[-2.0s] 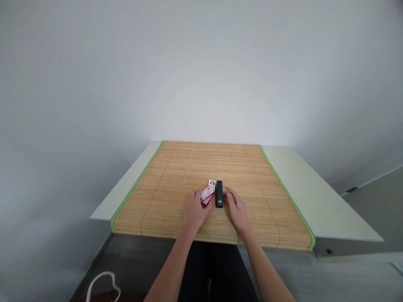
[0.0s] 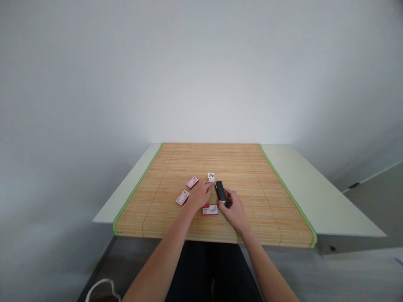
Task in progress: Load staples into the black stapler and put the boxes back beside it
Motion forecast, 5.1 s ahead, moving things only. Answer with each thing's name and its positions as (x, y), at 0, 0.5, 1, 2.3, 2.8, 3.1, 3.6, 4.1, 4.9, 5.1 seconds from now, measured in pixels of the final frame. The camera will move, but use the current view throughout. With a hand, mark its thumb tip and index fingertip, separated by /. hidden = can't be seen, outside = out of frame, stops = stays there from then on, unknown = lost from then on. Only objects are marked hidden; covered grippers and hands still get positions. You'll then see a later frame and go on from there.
black stapler: (221, 193) (216, 193) (212, 192) (225, 194) stops
left hand: (211, 188)/(215, 184) (207, 206)/(210, 199) (213, 210)/(212, 197) (206, 218)/(205, 206) (214, 219)/(213, 208) (211, 220)/(209, 208) (209, 217)/(207, 206) (209, 211)/(210, 199) (212, 216)/(210, 200) (212, 216)/(211, 200)
right hand: (223, 202)/(224, 189) (221, 198)/(216, 190) (212, 197)/(208, 190) (228, 216)/(226, 213) (223, 217)/(224, 213) (224, 217)/(222, 204) (229, 216)/(227, 206) (216, 196)/(213, 193) stops

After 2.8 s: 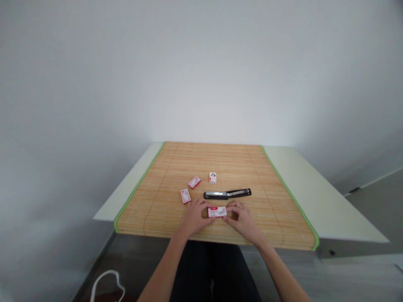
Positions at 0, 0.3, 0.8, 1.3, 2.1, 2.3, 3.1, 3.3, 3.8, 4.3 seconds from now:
left hand: (216, 219)/(215, 208) (213, 220)/(211, 208) (211, 218)/(209, 206) (211, 212)/(213, 200) (215, 217)/(213, 200) (215, 217)/(213, 200) (208, 218)/(211, 208) (207, 218)/(211, 208) (205, 218)/(208, 208) (209, 218)/(209, 211)
right hand: (225, 217)/(226, 213) (226, 218)/(224, 204) (231, 217)/(229, 207) (218, 197)/(215, 193) (215, 196)/(213, 196) (216, 195)/(214, 195) (213, 212)/(212, 214) (212, 213)/(213, 215) (231, 217)/(226, 206) (223, 218)/(219, 210)

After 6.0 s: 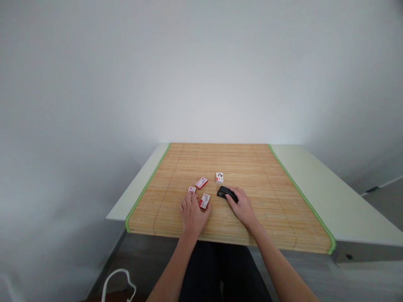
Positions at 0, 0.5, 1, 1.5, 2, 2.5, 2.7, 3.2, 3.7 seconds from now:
black stapler: (227, 194) (227, 194) (228, 193) (227, 194) (217, 196) (190, 189) stops
red and white staple box: (205, 201) (192, 197) (180, 192) stops
red and white staple box: (191, 192) (182, 193) (172, 193) stops
red and white staple box: (201, 182) (193, 179) (178, 181) stops
small white patterned box: (219, 177) (219, 177) (219, 177) (219, 177) (219, 177) (187, 177) stops
left hand: (208, 204)/(201, 196) (197, 190)/(198, 179) (211, 184)/(215, 174) (197, 179)/(200, 176) (182, 180)/(182, 175) (180, 182)/(181, 177) (180, 182)/(181, 177) (174, 183)/(175, 177) (221, 200)/(225, 191)
right hand: (229, 195)/(227, 189) (229, 195)/(227, 189) (230, 195)/(229, 190) (229, 195)/(229, 190) (219, 209)/(218, 188) (190, 201)/(194, 182) (189, 200)/(193, 182) (196, 203)/(201, 184) (229, 201)/(226, 191)

